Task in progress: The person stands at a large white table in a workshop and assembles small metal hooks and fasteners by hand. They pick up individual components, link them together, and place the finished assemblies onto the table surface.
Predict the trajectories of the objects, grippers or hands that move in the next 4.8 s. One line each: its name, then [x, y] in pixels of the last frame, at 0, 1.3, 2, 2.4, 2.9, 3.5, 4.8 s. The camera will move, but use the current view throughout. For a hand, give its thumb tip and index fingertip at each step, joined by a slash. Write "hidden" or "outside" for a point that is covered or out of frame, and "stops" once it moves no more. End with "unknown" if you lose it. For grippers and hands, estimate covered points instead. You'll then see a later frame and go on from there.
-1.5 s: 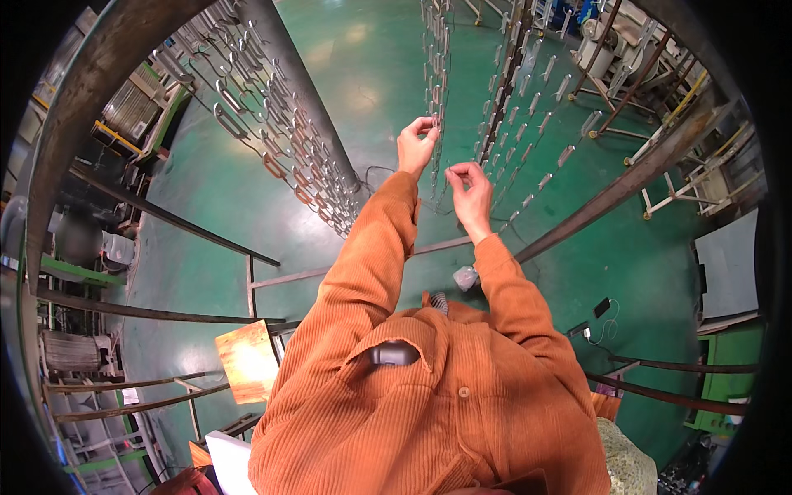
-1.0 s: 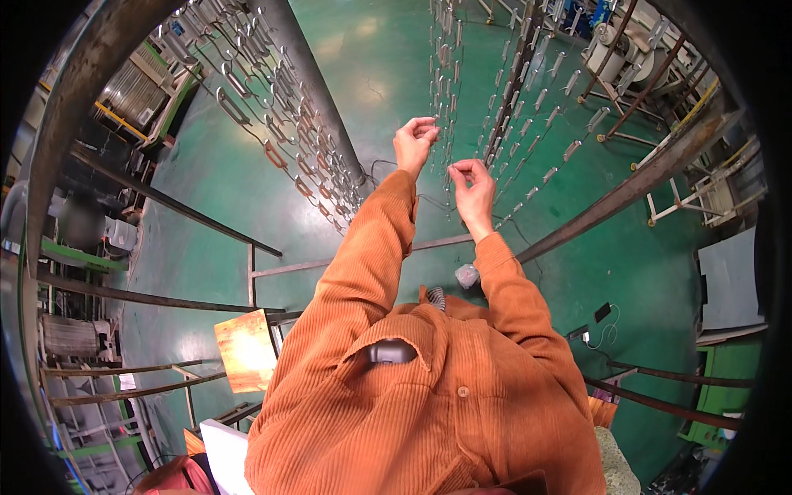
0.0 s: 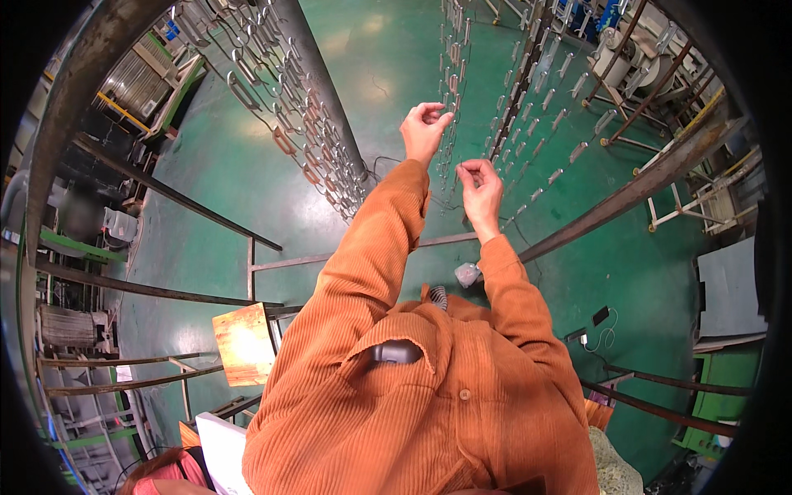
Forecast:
short chain of wire hooks and metal clips: hidden hidden hidden hidden hidden [423, 488] [386, 492]
long chain of metal clips: [452, 99] [438, 119] [447, 118] [447, 118] hidden hidden hidden
left hand: [448, 115]/[440, 108] [433, 129]/[437, 123] [445, 253]/[455, 242] [443, 300]/[457, 294] [439, 377]/[461, 364] [428, 486]/[445, 488] [423, 474]/outside
right hand: [460, 168]/[463, 168] [439, 145]/[443, 145] [453, 143]/[451, 136] [490, 180]/[488, 173] [462, 376]/[467, 376] outside/[425, 492] [385, 493]/[384, 491]

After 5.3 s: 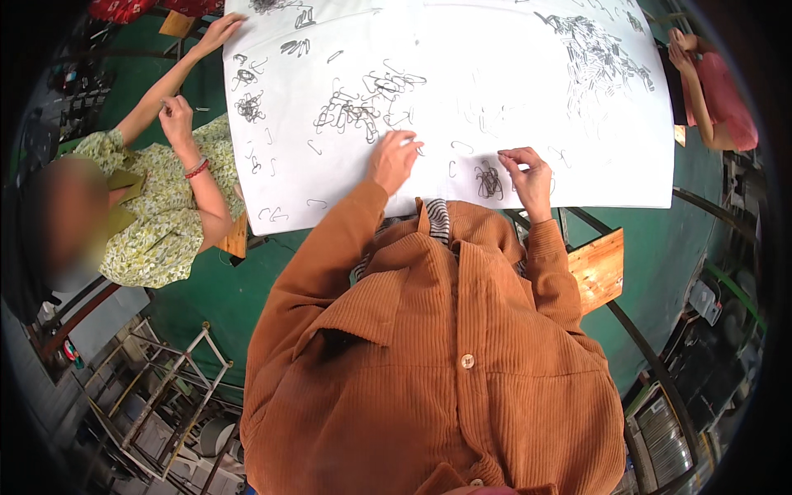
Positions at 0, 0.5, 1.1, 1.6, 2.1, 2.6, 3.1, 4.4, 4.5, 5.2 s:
short chain of wire hooks and metal clips: [500, 153] [506, 150] [486, 145] [444, 151] [448, 152] [454, 142] [433, 130] [342, 160] [336, 160] [320, 171]
loose pile of wire hooks: [365, 103] [365, 103] [365, 103] [365, 103] [365, 103] [365, 103] [365, 103] [371, 97] [370, 99] [382, 96]
left hand: [414, 151]/[419, 141] [434, 151]/[444, 140] [424, 161]/[423, 154] [442, 159]/[439, 152] [446, 163]/[441, 158] [415, 119]/[413, 108] [427, 126]/[421, 117] [341, 161]/[332, 157] [336, 163]/[327, 158] [319, 174]/[309, 169]
right hand: [504, 158]/[503, 154] [512, 148]/[507, 147] [490, 141]/[488, 143] [448, 149]/[451, 150] [451, 145]/[454, 148] [457, 143]/[463, 143] [442, 136]/[446, 134] [413, 122]/[389, 119] [415, 123]/[402, 121] [394, 112]/[369, 104]

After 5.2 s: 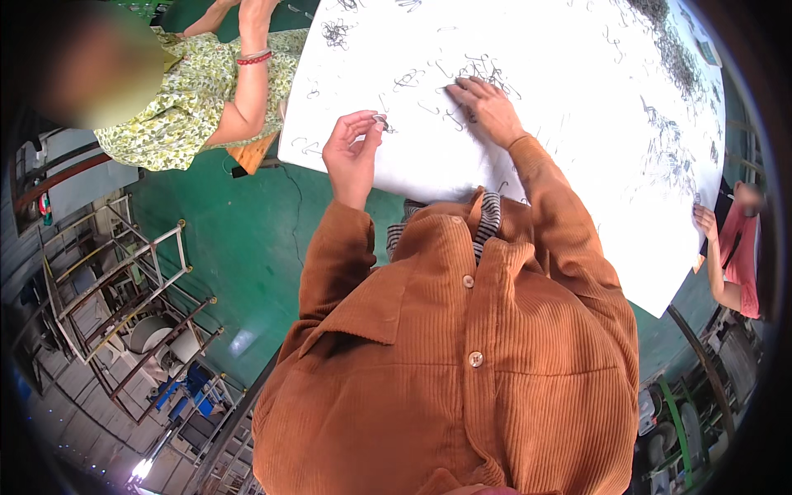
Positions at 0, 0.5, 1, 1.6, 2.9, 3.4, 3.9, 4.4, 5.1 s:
short chain of wire hooks and metal clips: [382, 123] [352, 127] [359, 132] [395, 118] [412, 109] [354, 127] [256, 186] [234, 200] [235, 207]
loose pile of wire hooks: [470, 84] [457, 87] [466, 72] [468, 78] [439, 114] stops
left hand: [380, 124]/[372, 115] [351, 131]/[342, 121] [358, 138]/[351, 127] [390, 122]/[387, 112] [409, 115]/[403, 100] [349, 131]/[343, 119] [252, 190]/[244, 182] [229, 206]/[220, 199] [234, 212]/[226, 206]
right hand: [473, 104]/[454, 84] [478, 114]/[462, 95] [452, 119]/[446, 115] [463, 102]/[456, 75] [476, 77]/[472, 75] [475, 81]/[472, 76] [490, 82]/[487, 75] [370, 68]/[360, 64] [343, 145]/[339, 142]

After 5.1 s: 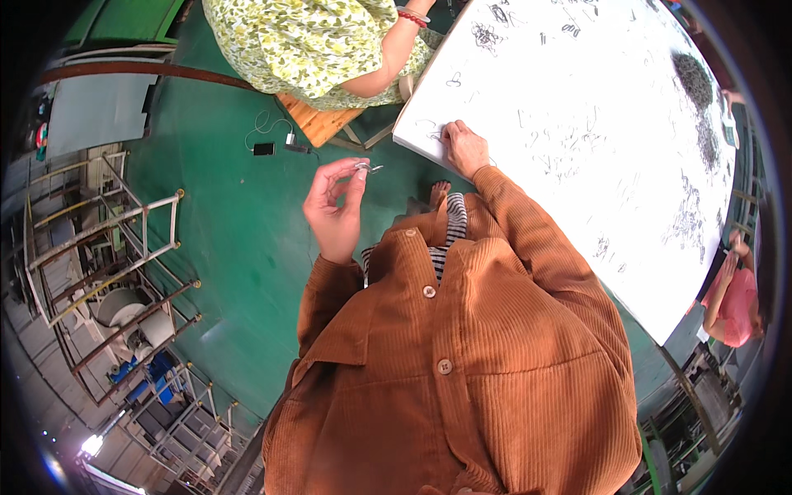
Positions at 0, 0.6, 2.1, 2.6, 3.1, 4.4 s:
short chain of wire hooks and metal clips: [368, 167] [392, 160] [460, 160] [558, 162] [596, 191] [642, 214]
small wire hook: hidden hidden [503, 126] [570, 155] hidden hidden
left hand: [362, 173]/[354, 162] [386, 165]/[383, 152] [455, 166]/[453, 148] [552, 163]/[554, 146] [584, 192]/[589, 179] [528, 232]/[526, 227]
right hand: [451, 143]/[448, 138] [487, 151]/[488, 149] [509, 131]/[511, 128] [572, 165]/[571, 163] [606, 192]/[611, 193] [658, 219]/[657, 221]

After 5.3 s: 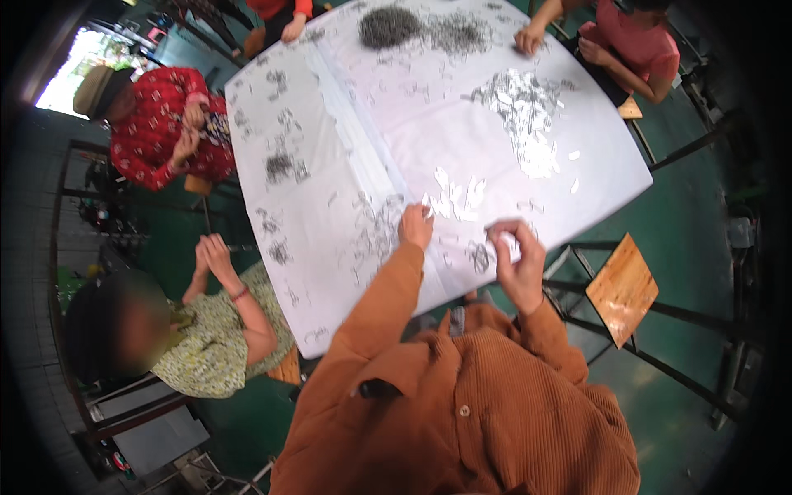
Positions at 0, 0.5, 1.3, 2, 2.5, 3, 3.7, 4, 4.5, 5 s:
short chain of wire hooks and metal clips: [488, 235] [459, 248] [345, 264] [269, 316] [284, 311] [291, 323] [294, 323] [331, 294] [366, 253] [371, 253]
flat shiny metal clip: [428, 209] [446, 219] [336, 259] hidden hidden hidden hidden hidden hidden hidden
small wire hook: hidden hidden hidden hidden hidden hidden hidden [401, 254] [406, 241] [366, 239]
left hand: [430, 217]/[427, 213] [447, 223]/[444, 214] [334, 263]/[330, 256] [263, 318]/[254, 311] [279, 315]/[269, 310] [284, 327]/[273, 322] [287, 325]/[277, 320] [329, 297]/[322, 289] [363, 256]/[359, 247] [365, 255]/[360, 242]
right hand: [501, 237]/[499, 232] [469, 246]/[471, 242] [358, 262]/[355, 261] [396, 272]/[389, 270] [396, 264]/[392, 262] [434, 229]/[434, 227] [404, 252]/[407, 248] [397, 248]/[397, 250] [405, 240]/[410, 239] [368, 242]/[370, 241]

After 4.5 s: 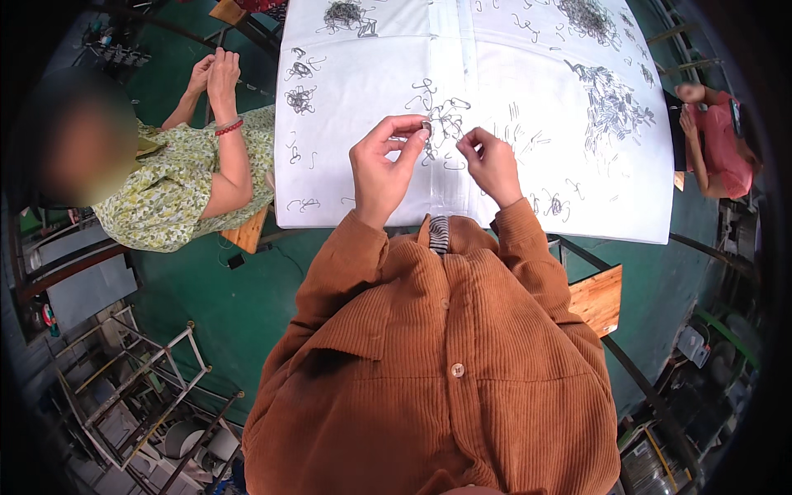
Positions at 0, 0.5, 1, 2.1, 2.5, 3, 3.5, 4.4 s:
short chain of wire hooks and metal clips: [427, 131] [440, 133] [561, 140] [569, 149] [504, 118] [434, 116] [353, 136] [276, 212]
small wire hook: [459, 145] [444, 115] hidden hidden hidden hidden hidden hidden
flat shiny metal clip: hidden hidden hidden [521, 110] [506, 93] [429, 108] hidden hidden
left hand: [422, 134]/[421, 121] [431, 132]/[432, 114] [468, 119]/[477, 110] [524, 115]/[523, 113] [504, 98]/[501, 84] [429, 116]/[424, 101] [336, 136]/[320, 121] [268, 217]/[247, 210]
right hand: [459, 143]/[464, 145] [446, 119]/[446, 119] [577, 143]/[581, 140] [589, 145]/[590, 147] [510, 119]/[514, 118] [443, 130]/[447, 123] [476, 168]/[474, 152] [407, 181]/[386, 160]

